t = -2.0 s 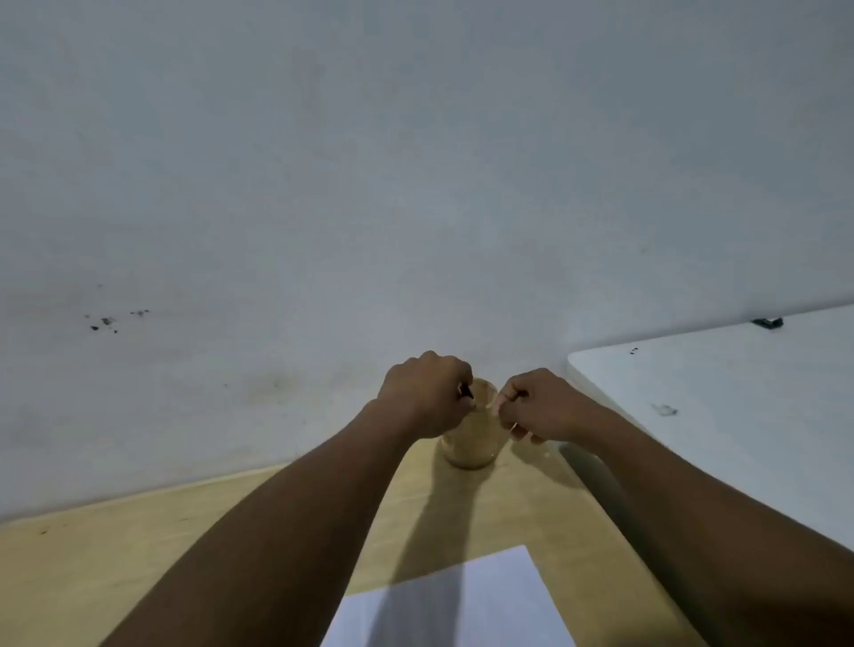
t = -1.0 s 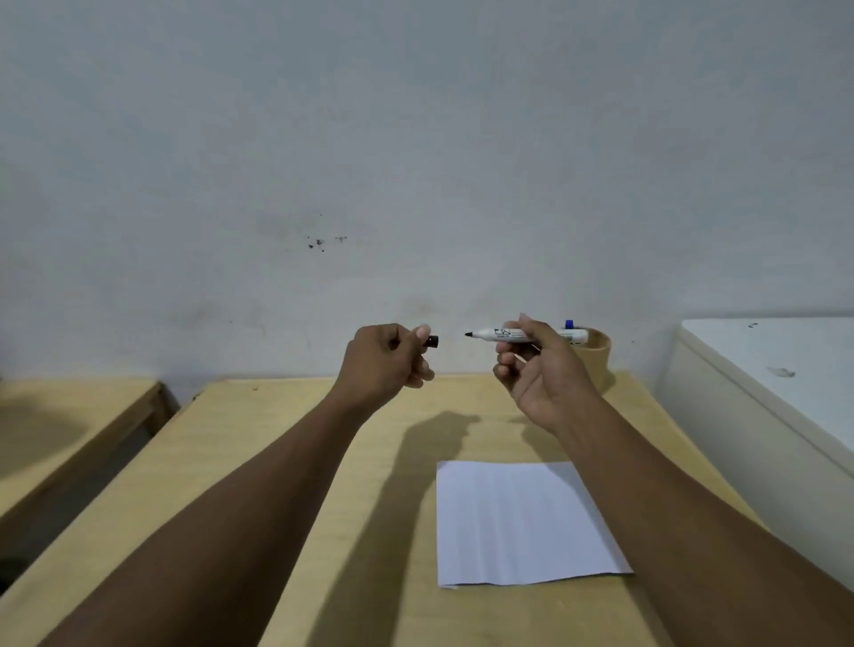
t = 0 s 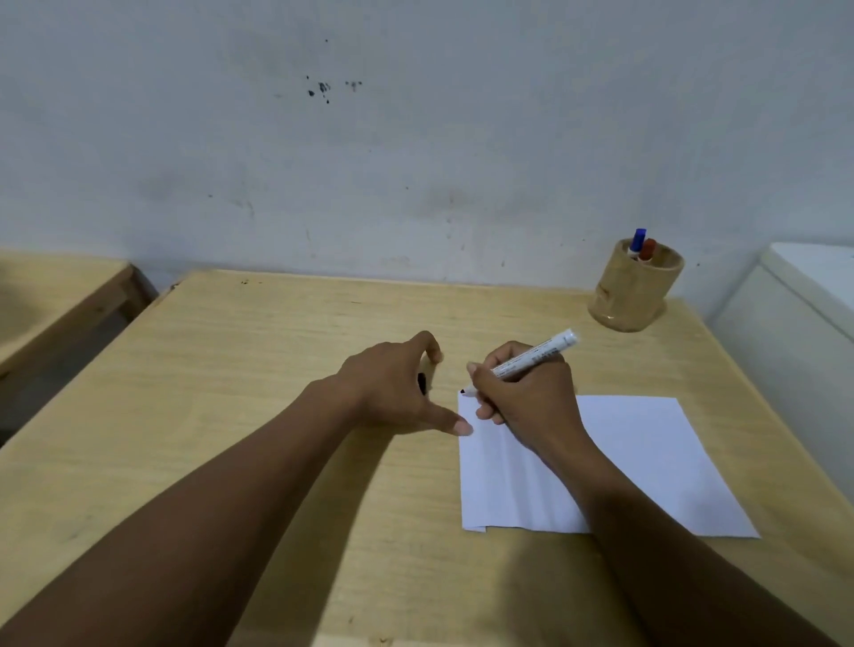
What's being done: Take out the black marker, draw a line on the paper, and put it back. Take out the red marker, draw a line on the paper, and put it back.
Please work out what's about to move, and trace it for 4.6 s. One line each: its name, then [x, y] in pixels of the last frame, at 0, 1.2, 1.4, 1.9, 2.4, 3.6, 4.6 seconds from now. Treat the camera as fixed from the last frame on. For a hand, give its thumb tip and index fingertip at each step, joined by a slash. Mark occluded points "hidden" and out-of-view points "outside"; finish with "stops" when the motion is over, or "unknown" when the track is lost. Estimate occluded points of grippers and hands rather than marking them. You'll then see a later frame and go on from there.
black marker: [520, 362] [620, 255] [661, 224] [716, 201] [720, 202] [662, 258] [662, 258]
red marker: [646, 255] hidden hidden hidden hidden [665, 254] [700, 162]
black marker cap: [422, 383] [460, 289] [505, 237] [608, 208] [639, 201] [671, 249] [671, 249]
red marker cap: [647, 248] hidden hidden hidden hidden [665, 249] [691, 132]
left hand: [472, 429]/[440, 360] [461, 279]/[464, 296] [509, 214]/[527, 234] [615, 192]/[619, 212] [652, 183]/[644, 208] [674, 261]/[663, 235] [716, 103]/[698, 108]
right hand: [471, 364]/[485, 376] [585, 243]/[577, 246] [626, 217]/[615, 230] [682, 186]/[679, 195] [690, 181]/[680, 196] [713, 238]/[710, 251] [702, 161]/[645, 232]

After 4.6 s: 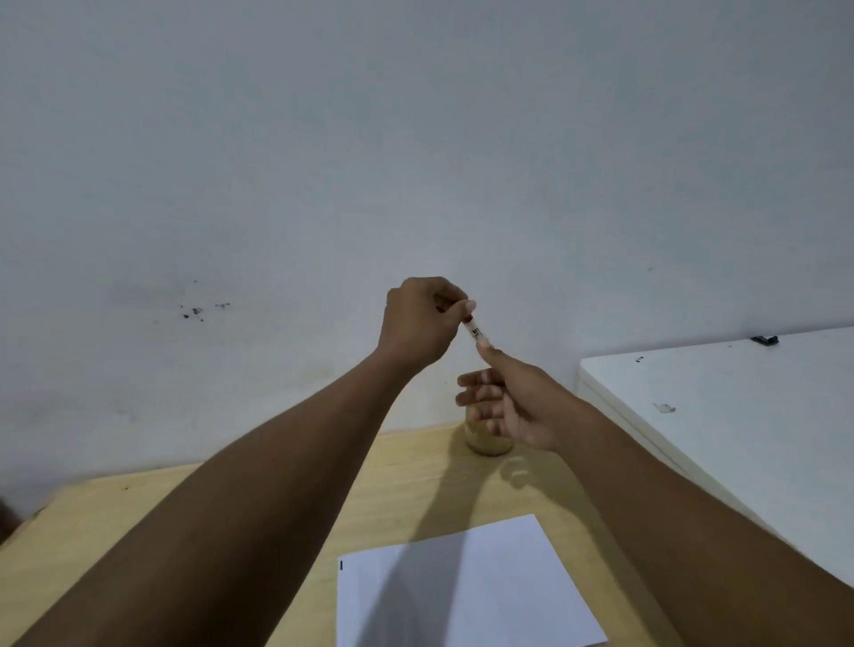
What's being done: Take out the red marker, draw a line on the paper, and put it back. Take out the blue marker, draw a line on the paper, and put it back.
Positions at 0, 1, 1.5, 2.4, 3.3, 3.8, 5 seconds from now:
red marker: [478, 335] [399, 494] [400, 521] [394, 527] [459, 399] [485, 390] hidden
red marker cap: [466, 316] [294, 547] hidden hidden [391, 415] [430, 401] hidden
left hand: [469, 301]/[464, 302] [310, 560]/[306, 569] [340, 579]/[317, 568] [335, 585]/[321, 561] [390, 399]/[398, 418] [432, 386]/[431, 408] [492, 387]/[492, 384]
right hand: [473, 338]/[460, 387] [366, 505]/[377, 515] [355, 536]/[366, 539] [353, 544]/[361, 549] [420, 388]/[425, 405] [446, 377]/[448, 397] [524, 387]/[522, 393]

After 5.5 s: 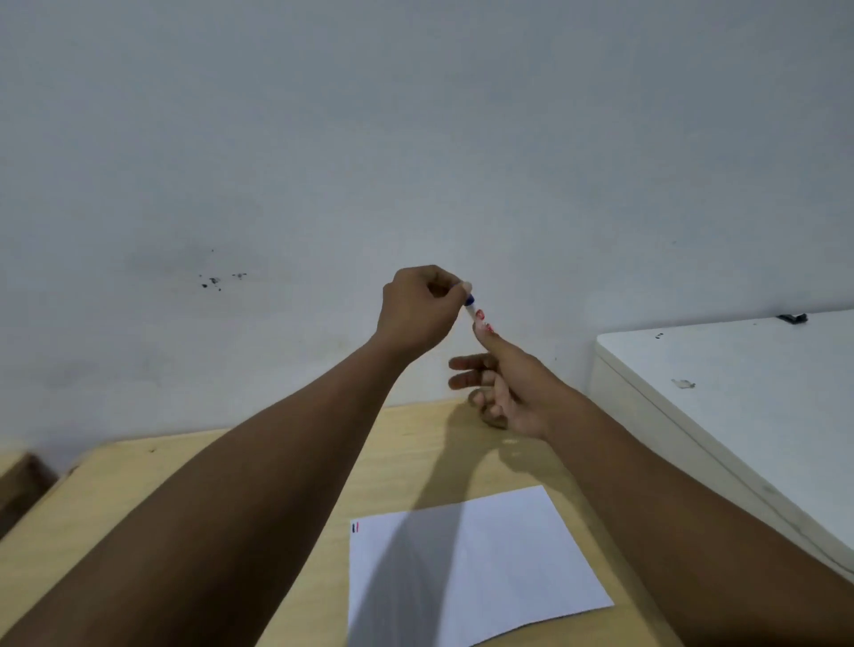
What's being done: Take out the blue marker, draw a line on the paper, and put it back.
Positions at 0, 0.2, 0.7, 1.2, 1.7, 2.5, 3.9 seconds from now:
blue marker: [480, 319] [438, 346] [439, 425] [416, 486] [406, 496] [453, 407] [468, 335]
blue marker cap: [468, 299] [408, 329] [299, 484] [307, 516] [310, 526] [337, 452] [445, 323]
left hand: [464, 282]/[465, 293] [404, 310]/[400, 334] [296, 464]/[281, 495] [331, 518]/[303, 529] [358, 569]/[331, 503] [331, 447]/[336, 457] [438, 313]/[440, 321]
right hand: [470, 320]/[452, 368] [440, 329]/[419, 353] [407, 424]/[413, 430] [367, 501]/[377, 509] [357, 514]/[376, 519] [416, 400]/[418, 409] [541, 335]/[540, 341]

